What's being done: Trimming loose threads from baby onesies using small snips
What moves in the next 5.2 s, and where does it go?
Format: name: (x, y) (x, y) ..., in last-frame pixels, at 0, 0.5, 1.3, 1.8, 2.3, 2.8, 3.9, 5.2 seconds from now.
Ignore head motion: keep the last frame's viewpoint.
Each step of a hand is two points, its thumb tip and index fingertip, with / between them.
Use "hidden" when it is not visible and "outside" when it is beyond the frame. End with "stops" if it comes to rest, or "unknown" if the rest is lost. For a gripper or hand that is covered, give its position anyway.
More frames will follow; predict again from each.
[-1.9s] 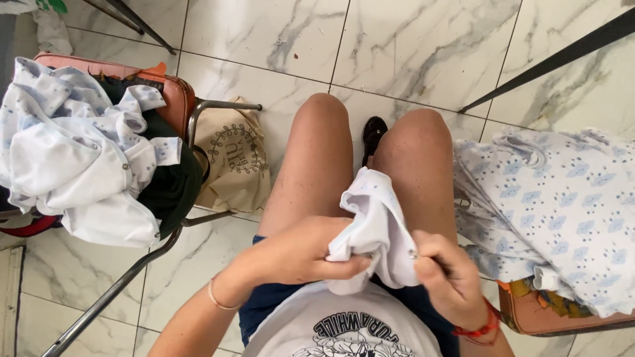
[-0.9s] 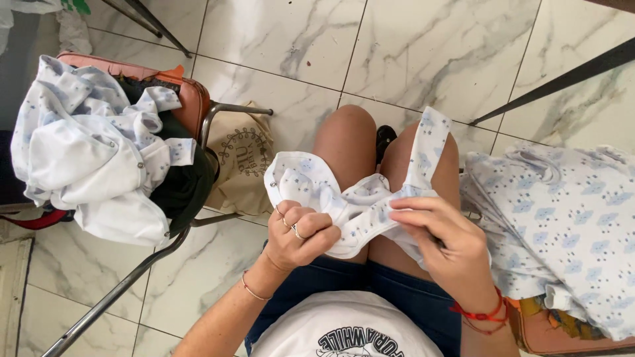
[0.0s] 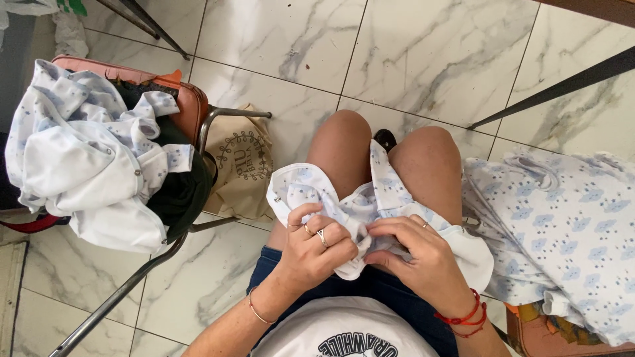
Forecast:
white baby onesie with blue cloud print: (369, 216) (376, 223) (403, 219) (391, 217) (423, 294) (360, 225) (376, 223) (378, 225)
small green-handled thread snips: (404, 266) (414, 288) outside hidden hidden hidden (367, 205) (340, 193)
left hand: (340, 228)/(341, 253) (345, 246)/(344, 264) (377, 226)/(369, 209) (353, 232)/(352, 204) (293, 250)/(278, 242) (250, 163)/(248, 158) (338, 196)/(324, 179) (324, 179)/(318, 182)
right hand: (365, 256)/(370, 237) (380, 269)/(384, 264) outside (425, 234)/(433, 210) (592, 306)/(613, 307) (421, 229)/(415, 240) (357, 207)/(366, 199) (337, 194)/(355, 206)

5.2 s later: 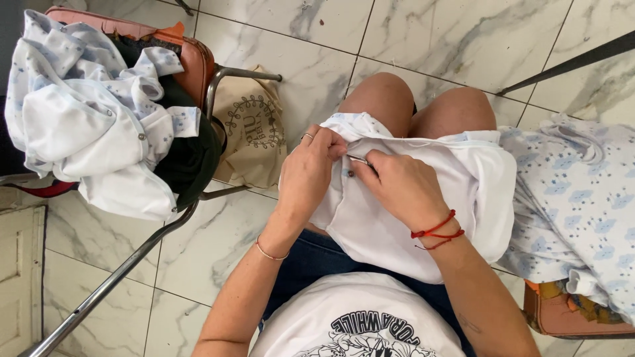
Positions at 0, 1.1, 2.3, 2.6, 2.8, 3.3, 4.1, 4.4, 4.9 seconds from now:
white baby onesie with blue cloud print: (402, 198) (408, 198) (412, 197) (403, 195) (406, 193) (405, 186) (405, 184) (434, 189) (415, 185)
small green-handled thread snips: (361, 162) (508, 151) (558, 168) (531, 187) (518, 172) (503, 152) (529, 212) outside (565, 221)
left hand: (343, 146)/(336, 149) (426, 136)/(433, 120) (459, 174)/(464, 161) (468, 186)/(478, 160) (378, 126)/(403, 107) (375, 103)/(360, 115) (348, 228)/(348, 210) (350, 247)/(353, 246) (400, 200)/(389, 160)
right hand: (358, 163)/(376, 177) (472, 159)/(501, 146) (537, 163)/(532, 165) (466, 171)/(511, 178) (484, 155)/(506, 174) (478, 139)/(502, 162) (505, 201)/(514, 230) (583, 229)/(600, 259) (528, 198)/(548, 239)

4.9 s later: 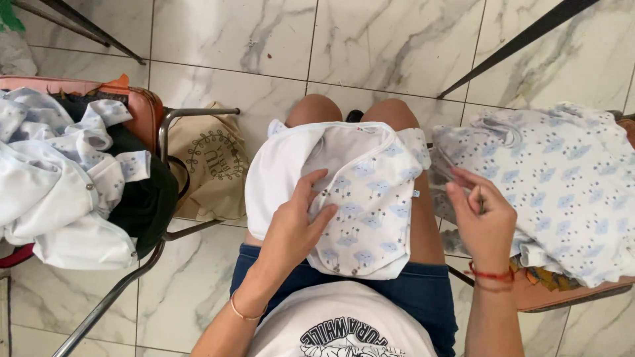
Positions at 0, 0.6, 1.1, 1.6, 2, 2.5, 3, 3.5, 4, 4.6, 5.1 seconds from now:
white baby onesie with blue cloud print: (347, 193) (338, 189) (328, 190) (330, 190) (330, 189) (327, 192) (339, 195) (344, 202) (356, 194) (350, 193) (346, 187)
small green-handled thread snips: (481, 203) (492, 225) (415, 243) (428, 224) (428, 237) (442, 220) (548, 205) (453, 206) (423, 202) (348, 210) (309, 237)
left hand: (335, 208)/(323, 174) (376, 237)/(373, 227) (366, 225)/(371, 222) (370, 208)/(374, 213) (369, 215)/(375, 225) (385, 212)/(377, 216) (242, 182)/(237, 195) (319, 260)/(319, 240) (255, 140)/(249, 138) (296, 212)/(288, 214) (283, 211)/(279, 217)
right hand: (449, 188)/(472, 222) (439, 194)/(466, 228) (372, 234)/(409, 248) (400, 216)/(393, 213) (422, 214)/(411, 237) (407, 215)/(410, 225) (526, 193)/(524, 186) (456, 184)/(433, 225) (398, 198)/(397, 220) (327, 219)/(347, 220) (305, 221)/(294, 247)

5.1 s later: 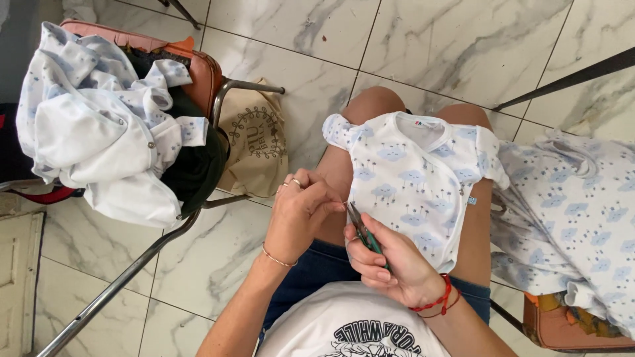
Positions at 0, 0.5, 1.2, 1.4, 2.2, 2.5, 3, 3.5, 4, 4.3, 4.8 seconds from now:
white baby onesie with blue cloud print: (415, 188) (411, 189) (416, 193) (422, 192) (428, 195) (428, 191) (415, 197) (449, 210) outside stops
white baby onesie with blue cloud print: (91, 127) (91, 127) (91, 127) (91, 127) (91, 127) (91, 127) (91, 127) (91, 127) (91, 127) (91, 127) (78, 140)
small green-handled thread snips: (364, 232) (364, 236) (420, 207) (412, 199) (428, 213) (426, 217) (528, 159) (608, 238) outside outside (438, 259)
left hand: (339, 200)/(335, 206) (336, 198)/(332, 202) (330, 149)/(317, 148) (374, 213)/(372, 191) (374, 201)/(380, 205) (377, 207)/(387, 212) (291, 155)/(290, 131) (463, 160)/(449, 139) outside (349, 185)/(359, 179) (125, 130)/(102, 132)
right hand: (362, 215)/(348, 240) (361, 214)/(352, 238) (411, 193)/(393, 216) (377, 196)/(385, 188) (408, 205)/(400, 212) (419, 206)/(406, 223) (486, 144)/(500, 143) (572, 220)/(588, 232) outside (626, 271)/(580, 266) (415, 256)/(399, 265)

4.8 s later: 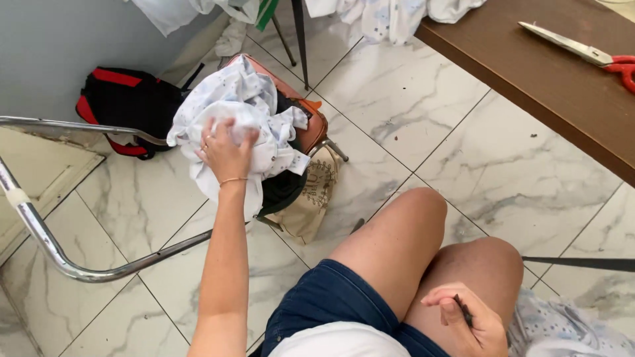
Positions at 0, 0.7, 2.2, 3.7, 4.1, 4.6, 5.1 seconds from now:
white baby onesie with blue cloud print: (223, 129) (384, 210) (504, 314) (498, 324) (501, 325) (494, 322) (507, 329)
small green-handled thread snips: (462, 309) (489, 293) (539, 345) outside (520, 347) (514, 345) hidden
left hand: (249, 134)/(233, 129) (376, 322)/(384, 330) (465, 307)/(464, 277) (520, 336)/(511, 333) (524, 334)/(513, 330) (522, 335)/(512, 331) (544, 287)/(539, 285)
right hand: (446, 300)/(427, 307) (523, 277)/(480, 290) (516, 332)/(517, 329) outside (529, 356)/outside (521, 354)/outside outside

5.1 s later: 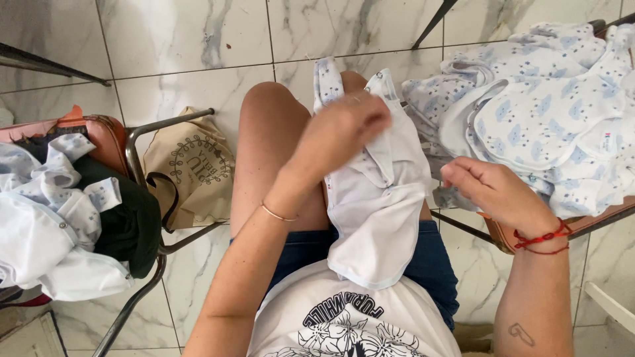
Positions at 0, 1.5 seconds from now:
left hand: (379, 117)/(375, 119) (429, 166)/(417, 163)
right hand: (446, 167)/(449, 190) (424, 185)/(443, 203)

